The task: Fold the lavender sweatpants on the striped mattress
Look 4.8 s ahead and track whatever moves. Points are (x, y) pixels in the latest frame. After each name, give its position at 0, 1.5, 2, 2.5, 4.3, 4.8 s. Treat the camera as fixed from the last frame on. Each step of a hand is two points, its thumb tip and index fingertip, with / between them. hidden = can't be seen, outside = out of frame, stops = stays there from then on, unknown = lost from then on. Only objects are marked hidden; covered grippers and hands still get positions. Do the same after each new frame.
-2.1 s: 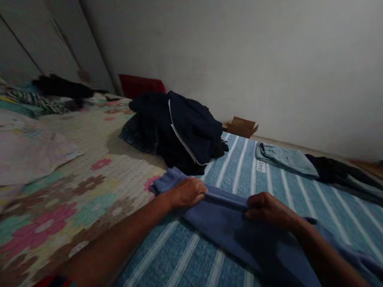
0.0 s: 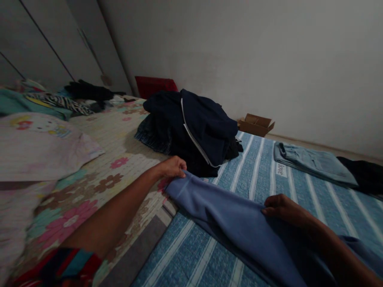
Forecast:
lavender sweatpants: (278, 243) (329, 276) (326, 285) (312, 267) (269, 226) (286, 241)
right hand: (263, 211)/(270, 214) (308, 238)/(313, 241) (351, 278)/(364, 283) (310, 233)/(324, 238) outside outside

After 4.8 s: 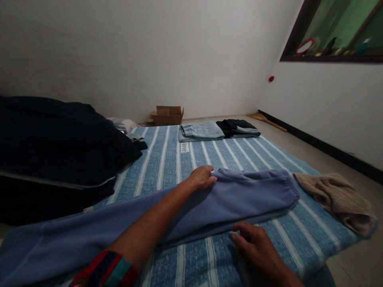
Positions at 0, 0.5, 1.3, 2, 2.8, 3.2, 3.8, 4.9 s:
lavender sweatpants: (191, 214) (195, 210) (195, 216) (197, 212) (197, 209) (200, 207) (201, 208) (205, 187)
left hand: (214, 180)/(214, 177) (218, 176)/(213, 180) (218, 176)/(215, 179) (217, 174)/(214, 176) (223, 174)/(217, 177) (224, 171)/(219, 176) (222, 171)/(219, 173) (245, 181)/(246, 184)
right hand: (231, 235)/(232, 238) (226, 226)/(224, 224) (227, 224)/(228, 236) (237, 208)/(235, 211) (241, 215)/(243, 223) (244, 206)/(245, 214) (249, 203)/(253, 208) (256, 199)/(257, 196)

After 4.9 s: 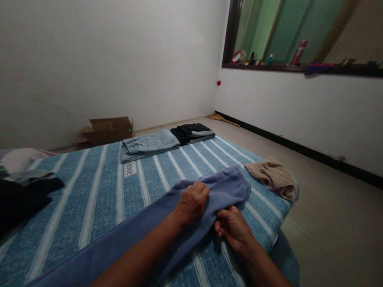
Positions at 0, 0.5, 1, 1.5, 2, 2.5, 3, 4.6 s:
lavender sweatpants: (157, 222) (160, 212) (159, 212) (160, 209) (160, 206) (161, 210) (160, 212) (154, 221)
left hand: (204, 195)/(206, 196) (208, 196)/(209, 192) (208, 196)/(209, 194) (199, 187)/(205, 188) (203, 187)/(210, 183) (204, 191)/(210, 189) (198, 191)/(201, 189) (199, 191)/(196, 190)
right hand: (215, 212)/(217, 207) (219, 202)/(223, 195) (207, 190)/(216, 173) (201, 187)/(208, 170) (207, 178)/(210, 178) (213, 192)/(213, 194) (219, 197)/(219, 195) (230, 179)/(219, 179)

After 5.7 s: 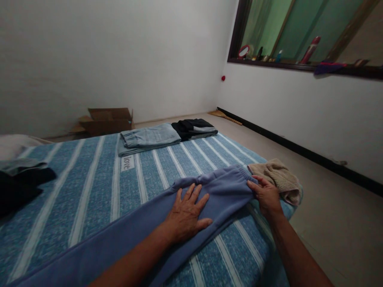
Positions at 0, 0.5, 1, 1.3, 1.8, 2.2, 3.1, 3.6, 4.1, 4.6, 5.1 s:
lavender sweatpants: (156, 222) (124, 249) (139, 268) (139, 268) (150, 260) (161, 245) (156, 251) (157, 252) (157, 252) (152, 256) (147, 270)
left hand: (210, 221)/(210, 196) (216, 237)/(212, 203) outside/(175, 270) outside outside outside outside outside outside outside outside
right hand: (246, 182)/(249, 177) (249, 190)/(255, 189) (184, 244)/(184, 228) outside (95, 267)/(94, 272) (105, 248)/(108, 254) (111, 240)/(117, 241) (104, 243)/(117, 238) (96, 247)/(111, 239) outside/(84, 266) outside/(93, 274)

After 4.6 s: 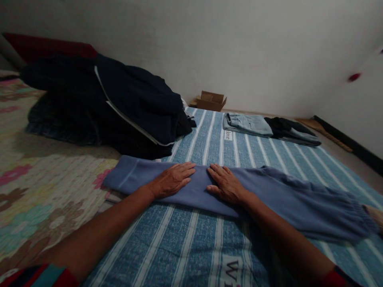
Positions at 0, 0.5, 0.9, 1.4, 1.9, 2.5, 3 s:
lavender sweatpants: (251, 190) (248, 194) (247, 195) (242, 197) (237, 193) stops
left hand: (190, 180)/(197, 173) (185, 182)/(191, 176) (182, 190)/(185, 177) (181, 189)/(184, 177) (173, 179)/(175, 170) (162, 168)/(156, 171) (151, 175)/(147, 169)
right hand: (206, 188)/(208, 169) (207, 196)/(208, 176) (207, 200)/(208, 177) (185, 206)/(190, 181) (184, 206)/(190, 181) unknown

